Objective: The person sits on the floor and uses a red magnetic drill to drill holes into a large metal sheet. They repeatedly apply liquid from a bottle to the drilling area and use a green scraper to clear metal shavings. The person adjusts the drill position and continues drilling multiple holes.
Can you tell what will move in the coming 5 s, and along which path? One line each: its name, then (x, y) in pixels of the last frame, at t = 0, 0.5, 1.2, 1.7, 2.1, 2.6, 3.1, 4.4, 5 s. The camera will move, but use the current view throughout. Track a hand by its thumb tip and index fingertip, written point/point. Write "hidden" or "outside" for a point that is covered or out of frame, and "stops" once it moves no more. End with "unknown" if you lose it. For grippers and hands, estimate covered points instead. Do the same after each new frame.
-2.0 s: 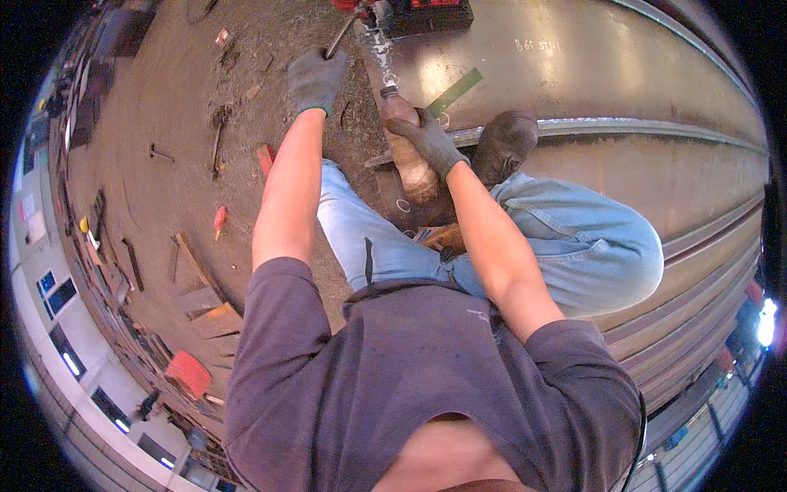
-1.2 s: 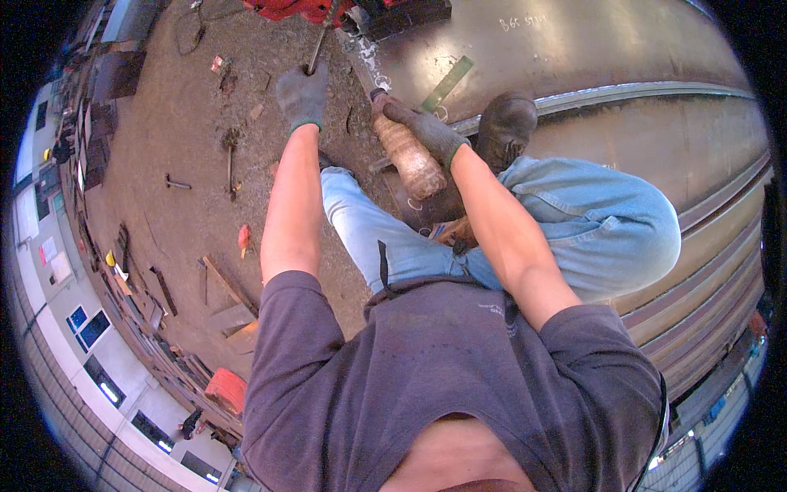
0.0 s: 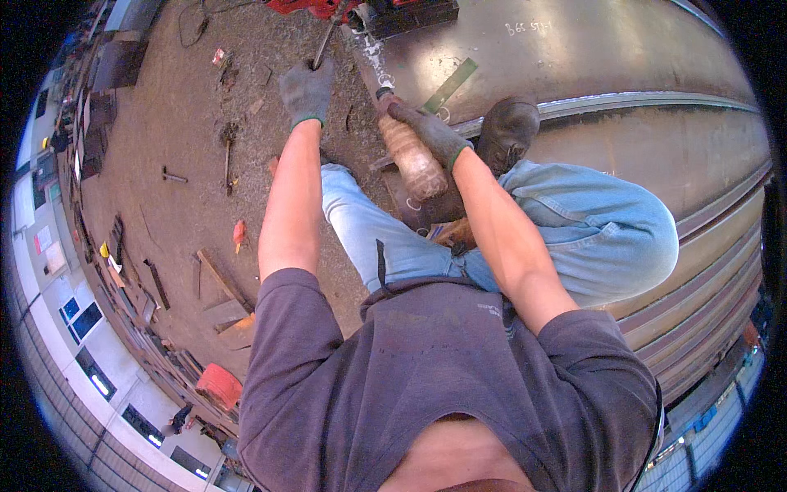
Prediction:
plastic coolant bottle with dark cap: (411, 148) (404, 146) (394, 93) (439, 176) (419, 146) (417, 145) (419, 142) (548, 55) (545, 48)
red magnetic drill with feed handles: (365, 11) (362, 12) outside (358, 0) (384, 5) outside outside outside outside
left hand: (326, 59)/(312, 72) (326, 60)/(311, 74) outside outside (321, 73)/(301, 71) (344, 63)/(329, 75) (344, 62)/(328, 76) (358, 62)/(345, 74) (357, 64)/(345, 72)
right hand: (390, 110)/(388, 114) (383, 127)/(401, 108) (398, 125)/(411, 107) (407, 131)/(422, 110) (404, 128)/(420, 110) (402, 121)/(412, 113) (405, 112)/(408, 115) (547, 38)/(566, 43) outside

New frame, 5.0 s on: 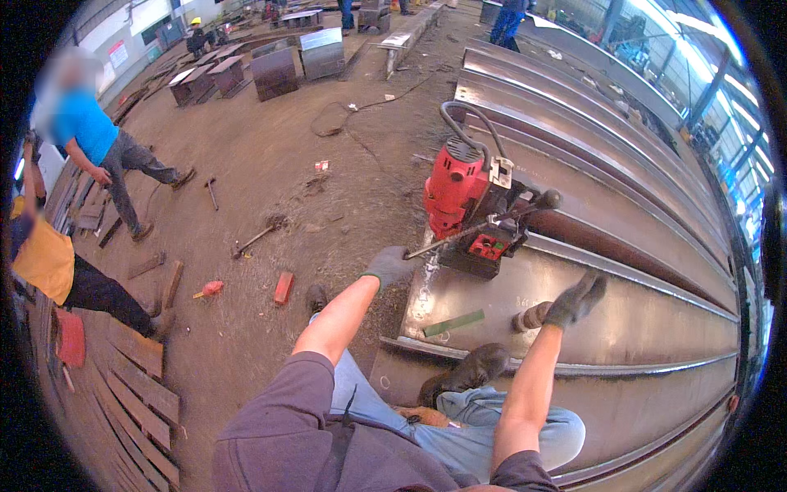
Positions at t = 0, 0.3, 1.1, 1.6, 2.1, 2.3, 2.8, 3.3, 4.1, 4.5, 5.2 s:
red magnetic drill with feed handles: (475, 203) (474, 206) (479, 202) (481, 205) (474, 202) (474, 194) (468, 195) (479, 197) (533, 210) (538, 214) (539, 216)
left hand: (421, 261)/(407, 261) (401, 250)/(401, 266) (427, 189)/(421, 194) (482, 283)/(476, 284) (489, 250)/(472, 251) (492, 252)/(474, 248) (480, 286)/(477, 291) (368, 269)/(378, 275) (400, 244)/(420, 251) (401, 236)/(428, 247) (403, 236)/(428, 245)
right hand: (590, 273)/(599, 271) (516, 195)/(525, 168) (567, 277)/(581, 278) (557, 273)/(571, 274) (557, 272)/(568, 265) (560, 275)/(571, 267) (560, 273)/(572, 266) (566, 277)/(580, 275) (557, 301)/(561, 310) (552, 299)/(559, 310) (557, 304)/(563, 311)

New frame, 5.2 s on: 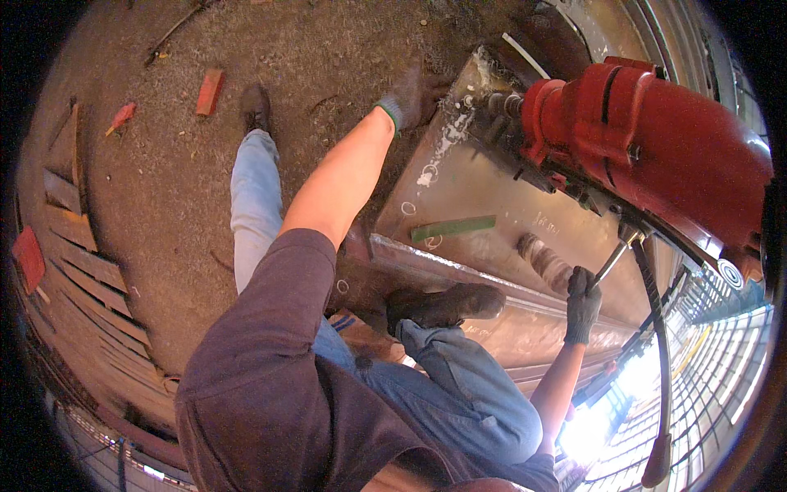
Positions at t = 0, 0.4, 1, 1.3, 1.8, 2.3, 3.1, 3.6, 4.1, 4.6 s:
red magnetic drill with feed handles: (627, 150) (626, 142) (627, 144) (627, 145) (632, 147) (627, 153) (625, 140) (603, 97) (612, 158) (596, 146)
left hand: (421, 50)/(454, 72) (401, 120)/(424, 135) (398, 142)/(416, 160) (394, 143)/(407, 160) (395, 78)/(423, 99) (423, 50)/(455, 77) (418, 48)/(435, 70) (647, 78)/(616, 6) (701, 210)/(708, 98) (661, 107)/(663, 30)
right hand: (579, 271)/(576, 273) (580, 269)/(577, 268) (581, 270)/(578, 269) (580, 269)/(578, 269) (581, 269)/(578, 270) (580, 270)/(577, 274) (579, 268)/(578, 271) (592, 263)/(597, 258) (585, 250)/(591, 247) (585, 250)/(591, 245)

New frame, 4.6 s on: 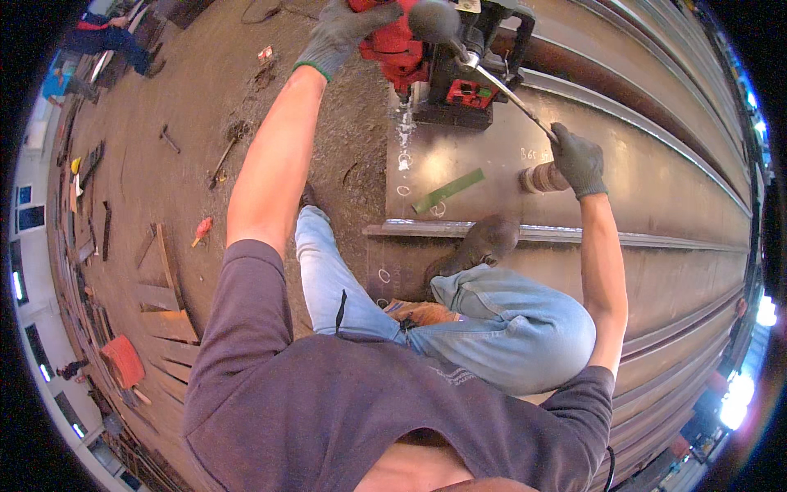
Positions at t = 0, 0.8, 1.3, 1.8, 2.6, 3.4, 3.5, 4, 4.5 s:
red magnetic drill with feed handles: (433, 55) (430, 57) (437, 61) (437, 64) (420, 38) (443, 38) (437, 36) (441, 38) (456, 43)
left hand: (394, 7)/outside (476, 160)/(473, 163) (481, 122)/(477, 133) (482, 96)/(465, 105) (484, 112)/(476, 129) outside outside outside outside
right hand: (553, 137)/(556, 131) (539, 140)/(548, 135) (542, 142)/(555, 135) (546, 142)/(556, 137) (548, 153)/(557, 148) (575, 140)/(585, 141) (569, 142)/(580, 145) (580, 148)/(589, 147) (591, 152)/(601, 153)

